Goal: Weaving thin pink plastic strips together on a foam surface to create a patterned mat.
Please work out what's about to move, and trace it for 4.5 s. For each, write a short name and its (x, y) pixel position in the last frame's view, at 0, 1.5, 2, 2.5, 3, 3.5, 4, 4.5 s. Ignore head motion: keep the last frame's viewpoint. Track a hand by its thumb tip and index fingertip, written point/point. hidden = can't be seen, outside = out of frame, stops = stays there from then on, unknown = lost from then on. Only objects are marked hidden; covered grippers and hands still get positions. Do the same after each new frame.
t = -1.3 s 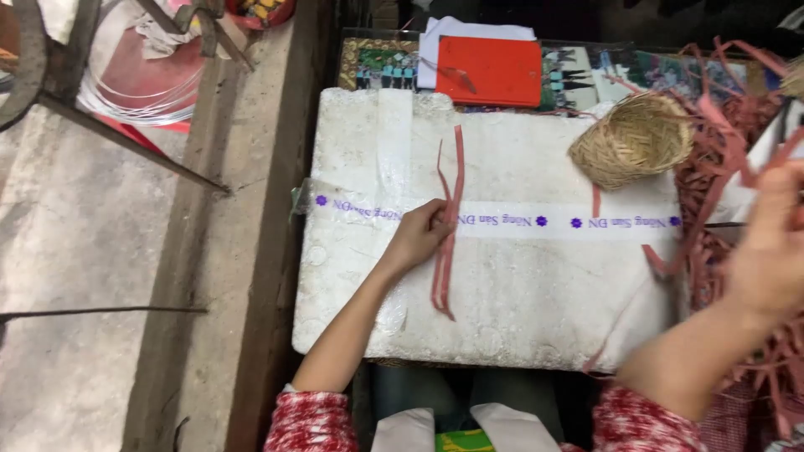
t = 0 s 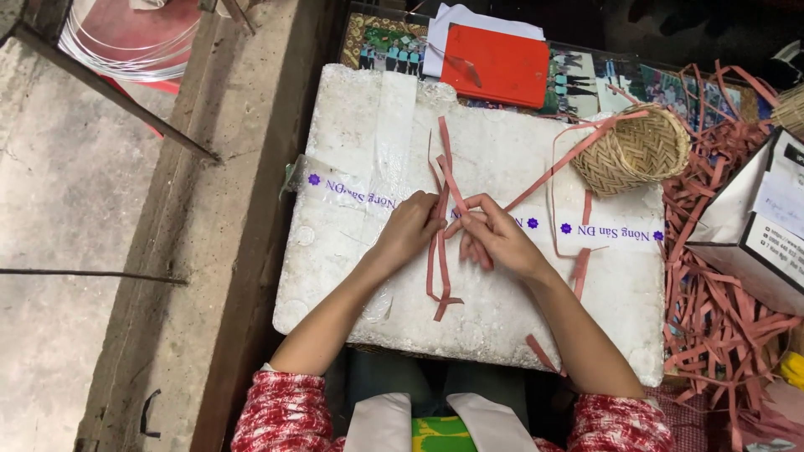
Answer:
pink plastic strip: (457, 201) (473, 234) (457, 221) stops
pink plastic strip: (553, 171) (551, 196) (551, 196) (551, 196) (551, 196) (551, 196) (568, 182) (529, 196)
left hand: (444, 223)/(439, 203) (445, 224)/(430, 214) (446, 221)/(448, 204) (433, 226)/(434, 214) (435, 228)/(442, 212) (438, 227)/(438, 219) (437, 228)/(438, 219) (429, 229)/(438, 219)
right hand: (466, 216)/(454, 211) (498, 237)/(493, 233) (467, 220)/(456, 222) (462, 223)/(452, 225) (476, 228)/(457, 226) (551, 192)/(555, 179) (572, 186)/(576, 188) (531, 202)/(533, 204)

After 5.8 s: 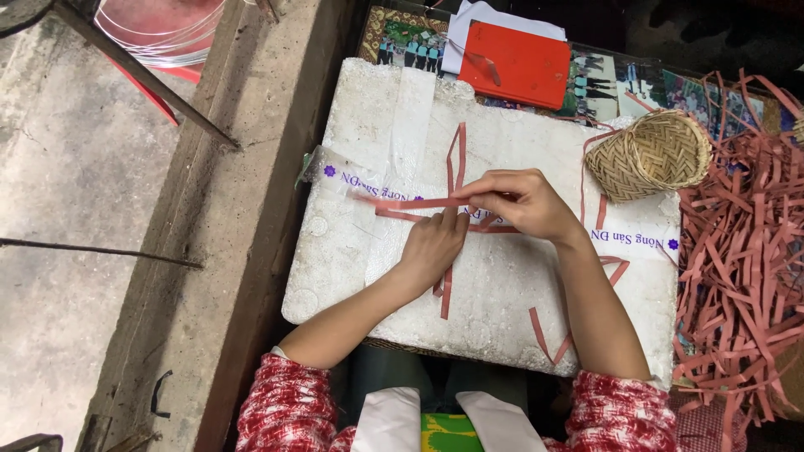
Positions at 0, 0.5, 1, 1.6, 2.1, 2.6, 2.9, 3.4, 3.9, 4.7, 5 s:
pink plastic strip: (446, 202) (465, 213) (471, 220) stops
right hand: (469, 198)/(454, 194) (490, 214)/(488, 216) (481, 222)/(484, 228) (490, 219)/(490, 221) (492, 223)/(489, 223) (490, 224)/(496, 226) (504, 224)/(515, 228) (497, 233)/(515, 230) (496, 234)/(517, 229) (518, 229)/(532, 210) (487, 227)/(487, 218)

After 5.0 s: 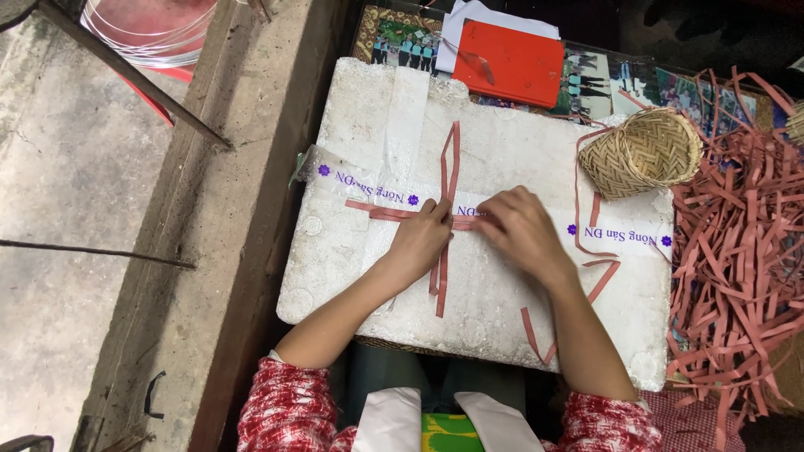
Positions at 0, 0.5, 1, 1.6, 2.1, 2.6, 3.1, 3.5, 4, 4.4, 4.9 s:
pink plastic strip: (461, 227) (461, 226) (461, 228) (457, 212) (538, 179) (488, 202) (468, 217) (466, 220) (477, 221) stops
pink plastic strip: (456, 218) (458, 220) (458, 221) (449, 208) (536, 160) (486, 190) (465, 214) (460, 218) stops
left hand: (445, 234)/(446, 222) (445, 235)/(446, 224) (445, 234)/(448, 218) (434, 276)/(478, 216) (451, 237)/(451, 193) (454, 239)/(455, 192) (453, 240)/(463, 201) stops
right hand: (480, 225)/(479, 216) (468, 224)/(477, 220) (464, 228)/(472, 230) (482, 221)/(476, 222) (541, 177)/(539, 182) (491, 209)/(484, 218) (456, 228)/(464, 232) (456, 235)/(468, 235) (479, 225)/(471, 240) (479, 232)/(474, 227) (464, 245)/(468, 210)

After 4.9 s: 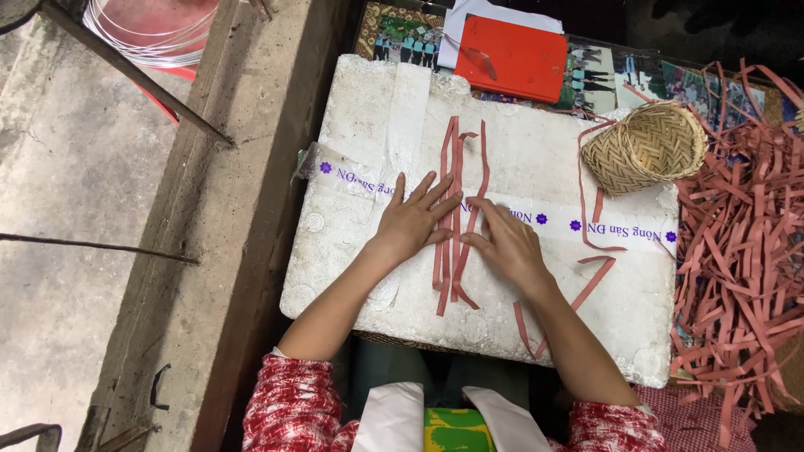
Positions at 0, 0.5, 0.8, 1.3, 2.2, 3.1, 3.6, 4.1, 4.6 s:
pink plastic strip: (575, 305) (575, 305) (575, 305) (575, 305) (575, 305) (575, 305) (575, 305) (575, 305) (590, 330)
left hand: (453, 234)/(461, 198) (454, 238)/(459, 195) (455, 242)/(460, 195) (457, 240)/(459, 193) (453, 243)/(458, 187) (455, 253)/(466, 188) unknown
right hand: (464, 239)/(468, 204) (464, 242)/(458, 229) (462, 241)/(459, 228) (453, 242)/(469, 194) (452, 250)/(442, 219) (453, 248)/(460, 229) (523, 264)/(528, 240) (590, 284)/(609, 272) (607, 286)/(606, 284)

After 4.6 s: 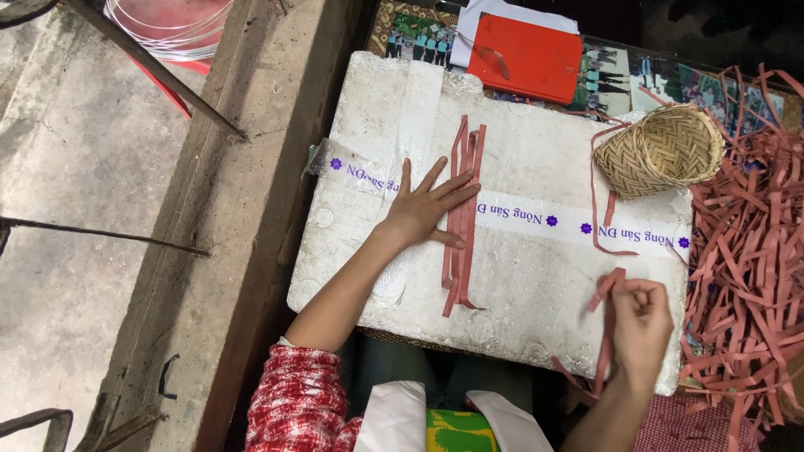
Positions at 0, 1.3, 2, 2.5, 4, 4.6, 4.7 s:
pink plastic strip: (607, 336) (550, 236) (551, 230) (555, 227) (561, 236) stops
right hand: (621, 293)/(620, 290) (507, 225)/(494, 222) (499, 216)/(487, 215) (496, 217)/(490, 217) (467, 230)/(480, 215) (491, 232)/(492, 238) (481, 231)/(485, 233)

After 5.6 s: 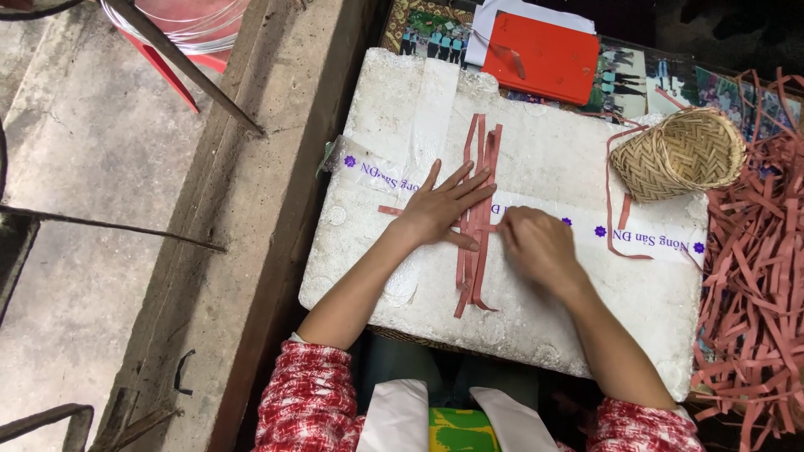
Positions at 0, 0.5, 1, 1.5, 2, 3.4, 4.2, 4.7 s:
thin pink plastic strip: (608, 192) (608, 192) (608, 192) (609, 193) (605, 200) (500, 120) (498, 148) (499, 163)
right hand: (506, 234)/(506, 239) (503, 231)/(504, 226) (497, 234)/(521, 221) (626, 215)/(632, 215) (625, 227)/(627, 222) (513, 112)/(503, 115) (512, 151)/(510, 120) (508, 165)/(506, 160)

